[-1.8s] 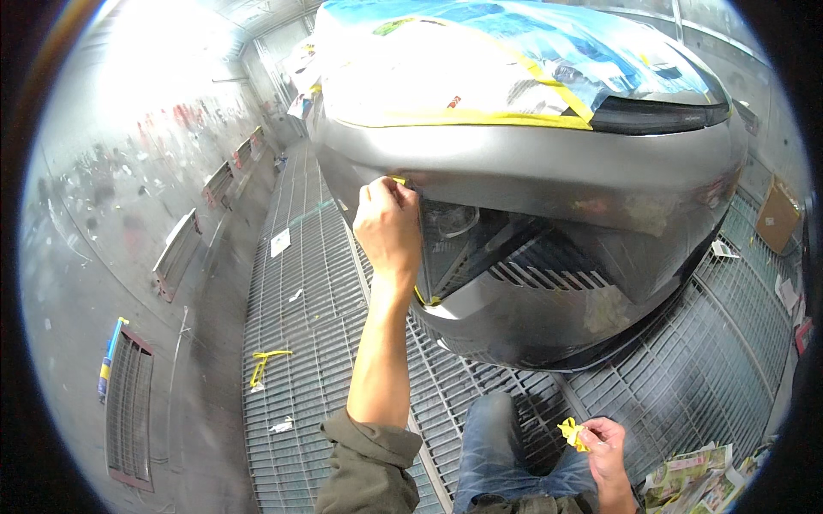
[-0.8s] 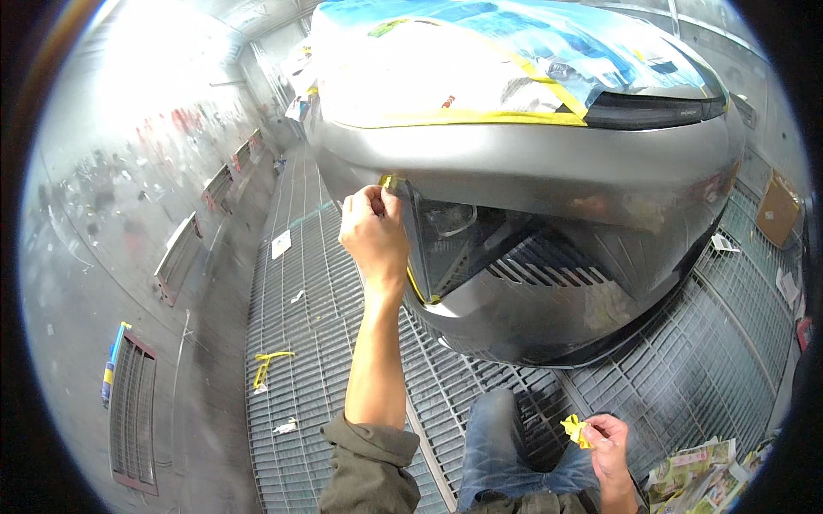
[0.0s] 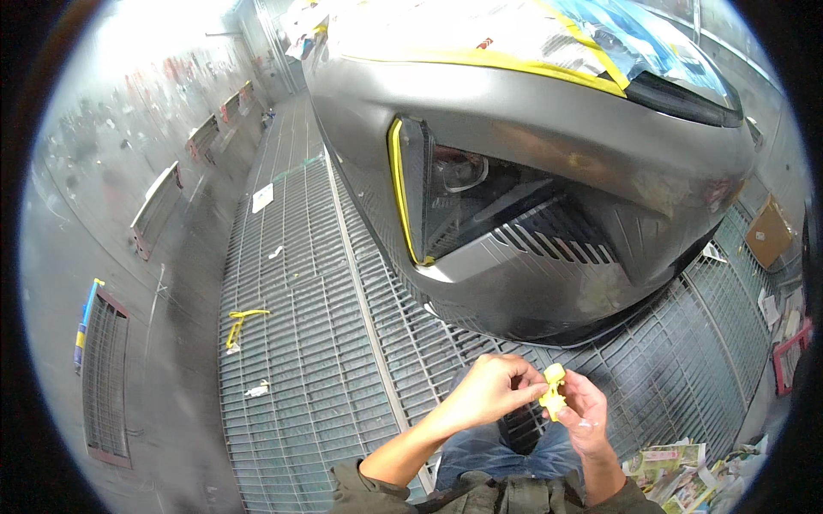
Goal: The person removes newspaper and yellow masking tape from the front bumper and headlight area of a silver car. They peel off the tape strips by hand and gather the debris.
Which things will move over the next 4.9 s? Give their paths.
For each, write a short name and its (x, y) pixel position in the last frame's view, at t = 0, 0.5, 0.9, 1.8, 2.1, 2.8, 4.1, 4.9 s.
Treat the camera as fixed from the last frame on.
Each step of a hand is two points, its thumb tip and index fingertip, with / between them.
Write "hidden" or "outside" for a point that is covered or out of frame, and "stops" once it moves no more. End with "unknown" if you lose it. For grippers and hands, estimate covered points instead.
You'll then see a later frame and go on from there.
crumpled wad of yellow masking tape: (553, 393) (592, 376) (565, 398) (563, 400) (563, 400) (557, 384) (558, 401) (550, 404)
left hand: (542, 386)/(536, 381) (499, 312)/(496, 300) (422, 140)/(402, 127) (418, 125)/(408, 122) (416, 121)/(408, 121) (545, 377)/(541, 369) (396, 201)/(389, 192) (392, 132)/(390, 126)
right hand: (555, 409)/(559, 374) (596, 380)/(598, 370) (572, 396)/(573, 388) (568, 397)/(569, 389) (569, 396)/(569, 390) (562, 397)/(562, 373) (561, 399)/(560, 392) (552, 402)/(554, 397)

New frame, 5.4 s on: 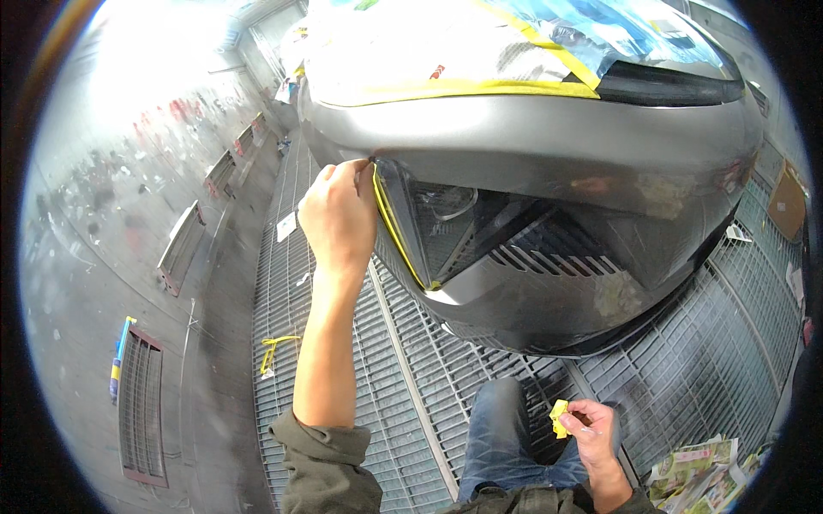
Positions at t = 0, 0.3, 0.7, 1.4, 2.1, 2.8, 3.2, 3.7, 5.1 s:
crumpled wad of yellow masking tape: (559, 419) (565, 416) (588, 403) (590, 403) (560, 406) (554, 406) (553, 405) (553, 407) (566, 413)
left hand: (367, 168)/(362, 164) (370, 167)/(362, 168) (362, 169)/(353, 172) (361, 183)/(353, 186) (369, 179)/(362, 178) (365, 179)/(359, 181) (360, 180)/(358, 179) (360, 181)/(362, 174) (385, 249)/(381, 245)
right hand: (561, 416)/(564, 412) (566, 414)/(569, 409) (590, 402)/(590, 397) (592, 401)/(592, 395) (561, 404)/(563, 399) (555, 402)/(557, 400) (554, 403)/(556, 401) (555, 405)/(556, 402) (569, 411)/(570, 406)

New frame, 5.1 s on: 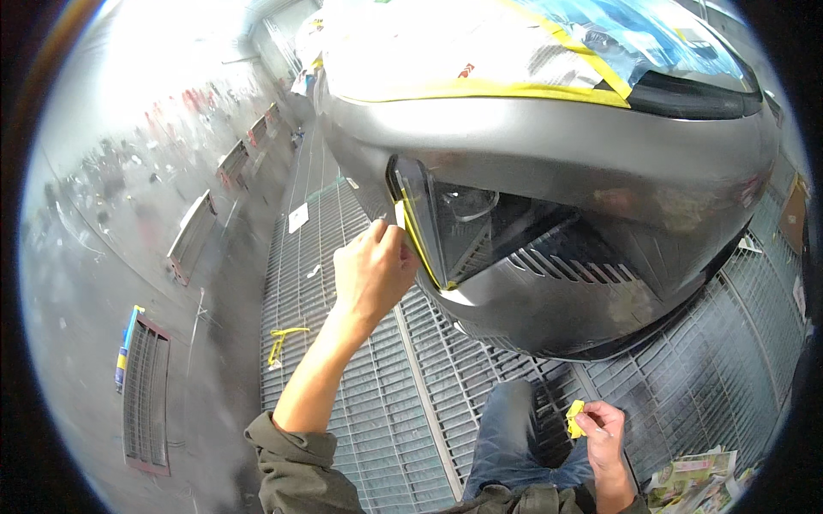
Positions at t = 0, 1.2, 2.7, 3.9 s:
crumpled wad of yellow masking tape: (575, 419) (487, 394) (571, 438) (576, 439)
long strip of yellow masking tape: (411, 231) (471, 383) hidden hidden
left hand: (403, 249)/(399, 245) (497, 446)/(492, 442) (453, 290)/(454, 281) (438, 295)/(442, 287)
right hand: (577, 416)/(578, 411) (497, 379)/(480, 380) (581, 434)/(571, 435) (584, 437)/(575, 435)

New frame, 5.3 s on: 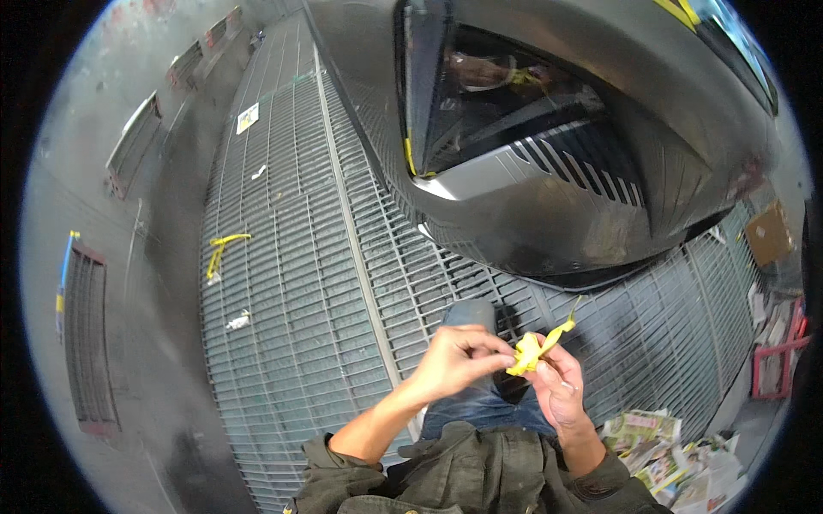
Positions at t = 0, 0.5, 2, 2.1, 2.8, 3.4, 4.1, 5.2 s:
crumpled wad of yellow masking tape: (527, 353) (538, 341) (543, 373) (543, 372) (542, 373) (536, 373) (539, 374) (537, 384)
short strip of yellow masking tape: (409, 155) (409, 155) hidden hidden hidden hidden (409, 154) (412, 175)
left hand: (507, 358)/(508, 348) (525, 364)/(526, 344) (403, 158)/(406, 144) (403, 160)/(407, 143) (404, 161)/(407, 146) (404, 156)/(408, 145) (408, 160)/(406, 159) (416, 185)/(405, 187)
right hand: (540, 365)/(530, 338) (548, 335)/(546, 325) (550, 372)/(548, 364) (550, 373)/(547, 364) (550, 373)/(548, 366) (543, 374)/(541, 366) (546, 373)/(545, 366) (545, 382)/(544, 376)

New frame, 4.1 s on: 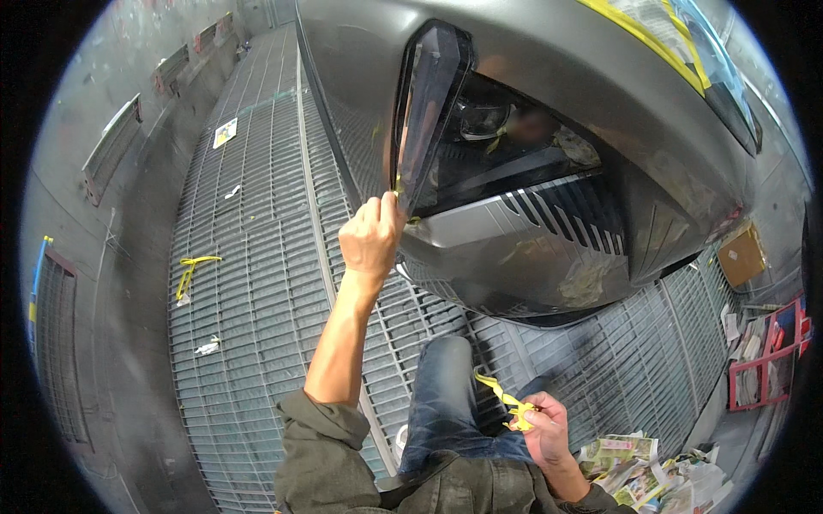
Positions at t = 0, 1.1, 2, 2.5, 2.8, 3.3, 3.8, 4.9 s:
crumpled wad of yellow masking tape: (519, 414) (519, 424) (502, 394) (527, 400) (517, 412) (515, 412) (511, 413) (517, 410)
short strip of yellow masking tape: (395, 197) (396, 217) hidden hidden hidden hidden hidden hidden
left hand: (393, 203)/(391, 202) (400, 228)/(388, 229) (508, 426)/(500, 419) (422, 299)/(420, 294) (397, 233)/(394, 226) (398, 222)/(396, 214) (397, 222)/(396, 216) (394, 220)/(391, 221)
right hand: (526, 414)/(525, 406) (526, 422)/(525, 416) (503, 417)/(507, 389) (541, 402)/(539, 393) (530, 412)/(528, 404) (527, 413)/(525, 404) (525, 409)/(521, 404) (533, 408)/(528, 402)

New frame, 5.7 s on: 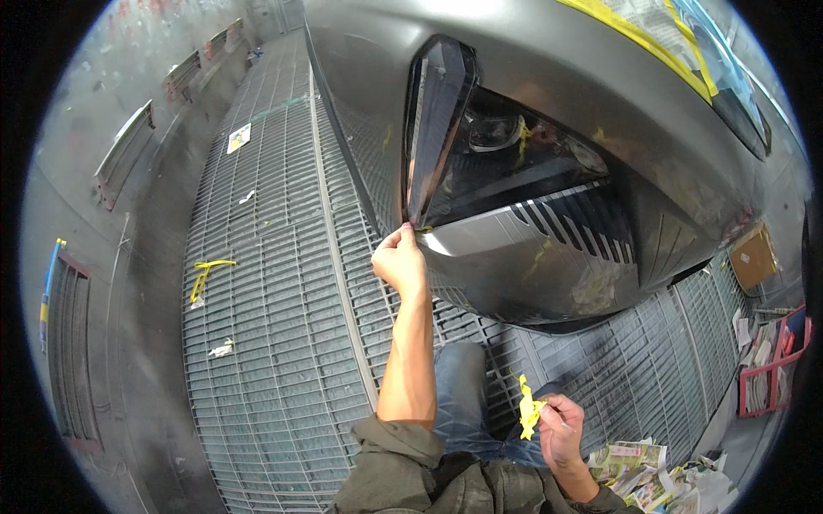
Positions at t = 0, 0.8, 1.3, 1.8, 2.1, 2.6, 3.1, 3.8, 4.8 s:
crumpled wad of yellow masking tape: (530, 411) (538, 416) (537, 416) (534, 410) (508, 408) (549, 439) outside (492, 495) (443, 428)
small piece of yellow masking tape: (422, 229) (425, 230) (423, 233) (484, 313) (529, 421) hidden hidden hidden hidden
left hand: (404, 223)/(404, 227) (409, 226)/(408, 233) (418, 241)/(417, 245) (460, 326)/(459, 330) (512, 423)/(507, 420) (537, 458)/(539, 447) outside (481, 491)/(480, 483) (446, 437)/(449, 429)
right hand: (543, 408)/(540, 405) (551, 414)/(549, 408) (549, 416)/(547, 409) (547, 413)/(544, 404) (519, 427)/(519, 411) (561, 452)/(561, 442) outside (502, 501)/(500, 477) (459, 437)/(454, 424)

